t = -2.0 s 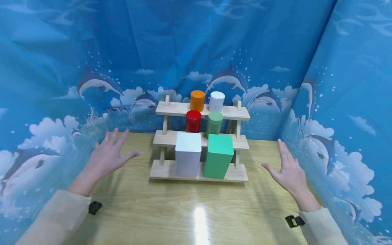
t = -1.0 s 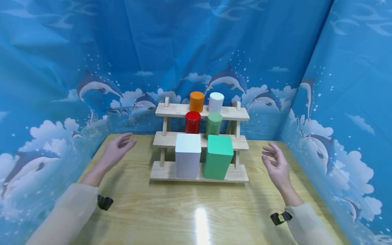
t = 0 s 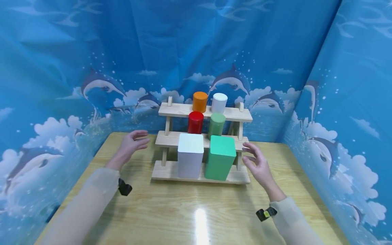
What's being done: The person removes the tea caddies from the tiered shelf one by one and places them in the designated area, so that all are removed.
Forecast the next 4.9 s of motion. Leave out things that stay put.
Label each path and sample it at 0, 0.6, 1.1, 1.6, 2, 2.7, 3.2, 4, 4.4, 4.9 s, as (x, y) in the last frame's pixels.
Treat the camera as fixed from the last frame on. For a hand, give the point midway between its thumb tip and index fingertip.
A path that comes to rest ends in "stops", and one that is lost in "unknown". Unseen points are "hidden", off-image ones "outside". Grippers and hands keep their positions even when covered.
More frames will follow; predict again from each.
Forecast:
green square tea tin: (220, 157) (220, 157) (221, 158) (221, 157) (221, 158) (225, 166) (223, 172) (211, 184) (200, 187) (184, 186)
left hand: (148, 135) (155, 135) (159, 135) stops
right hand: (244, 150) (235, 151) (230, 150) (229, 150) (229, 151) (235, 163) (234, 169) (220, 181) (208, 184) (192, 185)

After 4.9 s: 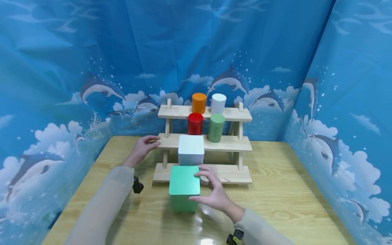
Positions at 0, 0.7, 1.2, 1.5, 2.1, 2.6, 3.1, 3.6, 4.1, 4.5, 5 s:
green square tea tin: (184, 188) (166, 190) (160, 191) (158, 190) (155, 187) stops
right hand: (193, 187) (174, 187) (168, 187) (166, 187) (163, 186) (169, 183) (180, 183) (190, 179) (202, 175) (206, 171) (209, 165)

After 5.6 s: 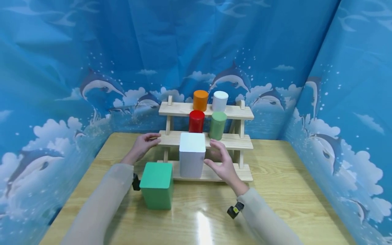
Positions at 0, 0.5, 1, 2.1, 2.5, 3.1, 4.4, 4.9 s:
silver square tea tin: (192, 154) (192, 154) (192, 154) (192, 159) (193, 163) (195, 168) (191, 183) (188, 184)
right hand: (207, 152) (202, 147) (198, 148) (197, 154) (198, 160) (201, 166) (197, 182) (194, 183)

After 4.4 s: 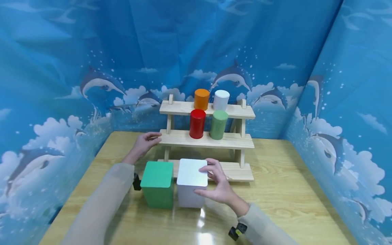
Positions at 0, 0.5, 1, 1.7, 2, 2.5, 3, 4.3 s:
right hand: (198, 181) (195, 183) (193, 184) (193, 183) (196, 181) (207, 173) (214, 167) (224, 149)

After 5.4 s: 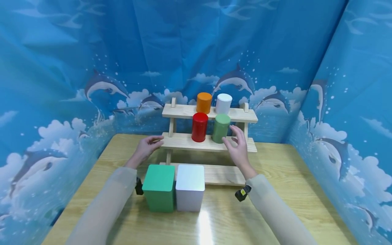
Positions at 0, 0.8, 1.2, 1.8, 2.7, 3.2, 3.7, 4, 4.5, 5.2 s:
light green cylindrical tea tin: (221, 128) (221, 128) (221, 128) (222, 129) (223, 133) (224, 139) (223, 153) (223, 158) (220, 172) (214, 188)
right hand: (227, 132) (223, 123) (221, 124) (222, 126) (223, 133) (224, 140) (227, 153) (227, 158) (224, 173) (219, 189)

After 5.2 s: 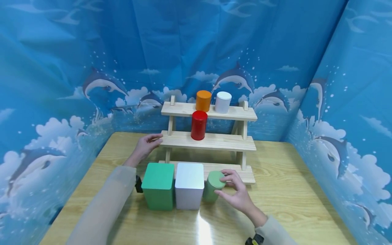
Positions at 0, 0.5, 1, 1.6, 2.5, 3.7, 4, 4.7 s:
right hand: (218, 187) (217, 192) (217, 194) (220, 190) (223, 164) (208, 127) (205, 124) (202, 121)

